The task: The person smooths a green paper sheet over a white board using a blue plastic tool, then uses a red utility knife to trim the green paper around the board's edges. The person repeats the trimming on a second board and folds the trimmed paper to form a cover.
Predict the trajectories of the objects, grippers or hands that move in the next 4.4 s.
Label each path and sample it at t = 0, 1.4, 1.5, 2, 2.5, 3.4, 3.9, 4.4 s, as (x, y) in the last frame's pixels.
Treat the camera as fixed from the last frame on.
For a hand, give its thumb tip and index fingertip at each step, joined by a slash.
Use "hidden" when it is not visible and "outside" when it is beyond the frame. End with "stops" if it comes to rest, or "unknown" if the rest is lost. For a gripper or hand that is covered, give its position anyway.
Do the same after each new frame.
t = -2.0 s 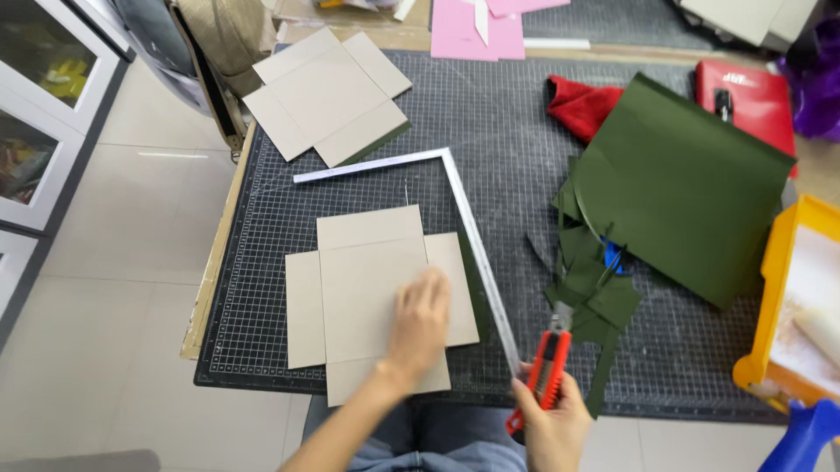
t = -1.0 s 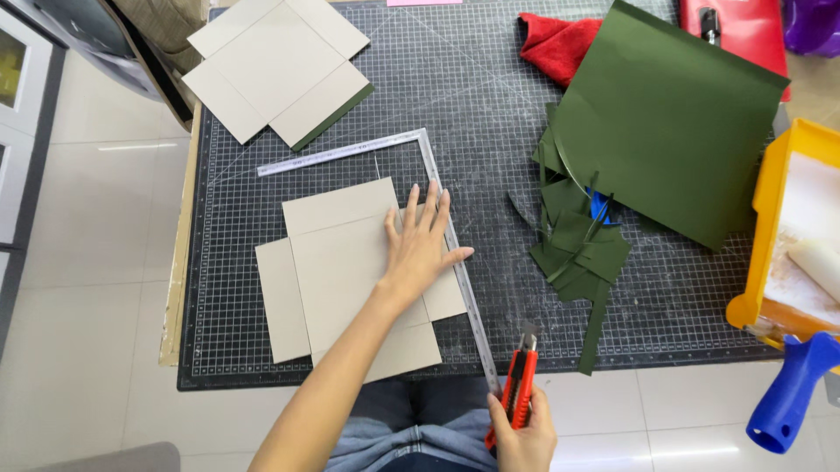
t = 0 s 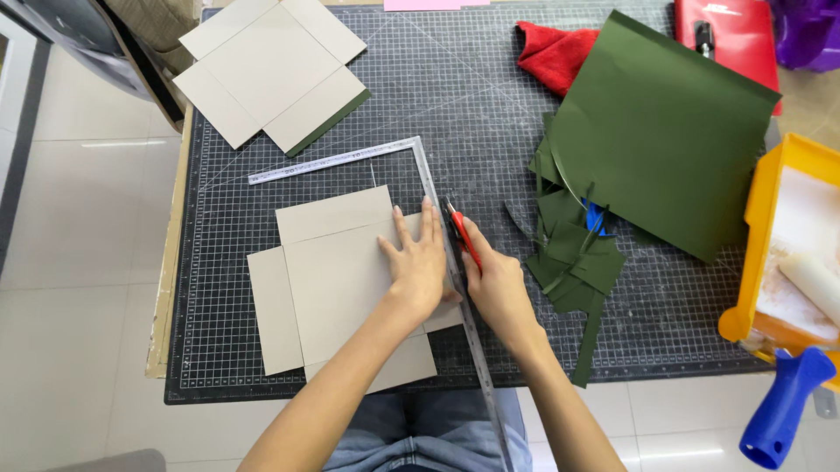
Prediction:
grey box board lined with green paper: (349, 295) (349, 295) (349, 295) (349, 295) (353, 291) (359, 302) (392, 370) (395, 364)
L-shaped metal ruler: (444, 236) (444, 236) (444, 236) (448, 233) (550, 183) stops
red utility knife: (465, 240) (581, 300) (595, 280) (601, 295) stops
pile of green paper scraps: (572, 256) (570, 260) (565, 264) (573, 275) stops
left hand: (454, 305)/(432, 211) (388, 389)/(361, 305) (363, 429)/(349, 339) (360, 417)/(356, 352) (379, 277)/(371, 230) (232, 193)/(239, 194) (223, 401)/(283, 381) (304, 379)/(305, 361)
right hand: (465, 254)/(465, 216) (561, 296)/(579, 260) (565, 299)/(598, 258) (511, 401)/(526, 362) (540, 340)/(533, 309) (479, 352)/(462, 326) (534, 370)/(495, 371) (503, 376)/(493, 376)

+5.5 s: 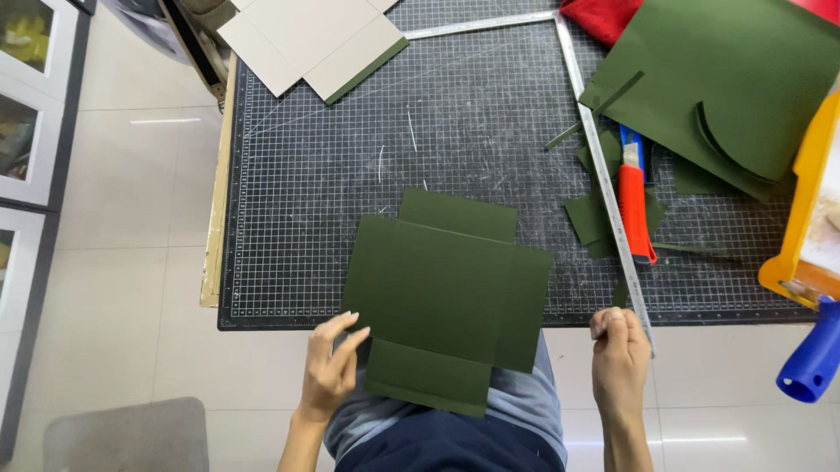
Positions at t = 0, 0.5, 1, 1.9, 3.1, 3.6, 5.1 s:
grey box board lined with green paper: (440, 296) (445, 292) (445, 292) (418, 259) (425, 276) (424, 278) (436, 260)
left hand: (351, 344)/(363, 330) (393, 363)/(401, 355) (393, 358)/(401, 349) (397, 233)/(337, 154) (417, 252)/(357, 180) (417, 252)/(357, 182) (355, 260)/(339, 236)
right hand: (614, 313)/(599, 331) (592, 309)/(584, 306) (564, 335)/(556, 312) (505, 301)/(493, 268) (499, 319)/(485, 283) (496, 321)/(481, 285) (407, 282)/(390, 233)

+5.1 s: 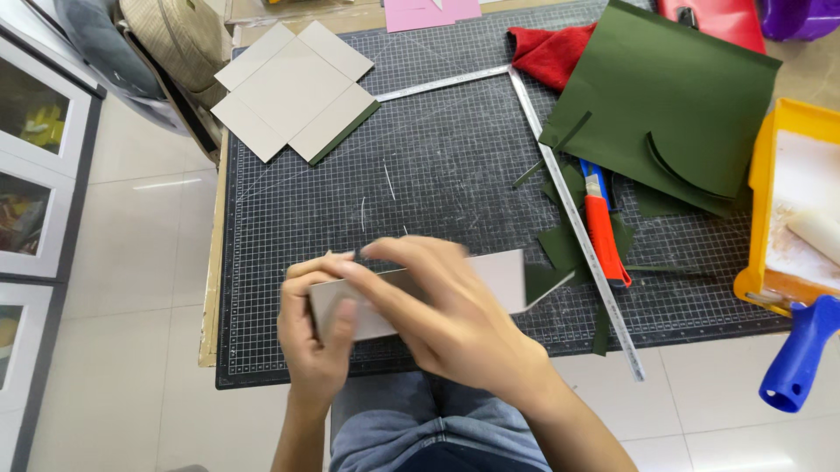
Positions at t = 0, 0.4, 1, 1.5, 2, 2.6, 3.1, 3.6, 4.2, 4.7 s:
grey box board lined with green paper: (420, 295) (409, 336) (386, 319) hidden hidden hidden hidden hidden hidden (452, 325)
yellow glue tray: (798, 216) (798, 216) (798, 216) (798, 216) outside (761, 238) (807, 250) stops
paint roller with blue handle: (814, 305) (814, 305) (814, 305) (814, 305) outside (770, 356) (807, 355) stops
purple tape dispenser: (801, 16) (801, 16) (801, 16) (801, 16) (801, 16) (801, 16) (801, 16) outside outside (562, 169)
large green paper sheet: (663, 102) (663, 102) (663, 102) (663, 102) (663, 102) (640, 69) (707, 64) stops
left hand: (348, 300)/(334, 280) (323, 335)/(327, 331) (424, 318)/(409, 279) (494, 247)/(479, 227) (529, 203)/(516, 188) (531, 204)/(517, 192) (559, 191)/(543, 180) (562, 171)/(547, 163) (534, 239)/(522, 224) (472, 362)/(466, 335)
right hand: (390, 314)/(369, 272) (529, 303)/(474, 315) (504, 301)/(473, 325) (652, 206)/(647, 207) (816, 168)/outside (692, 285)/(724, 244) outside (796, 18)/outside outside (566, 209)/(613, 207)

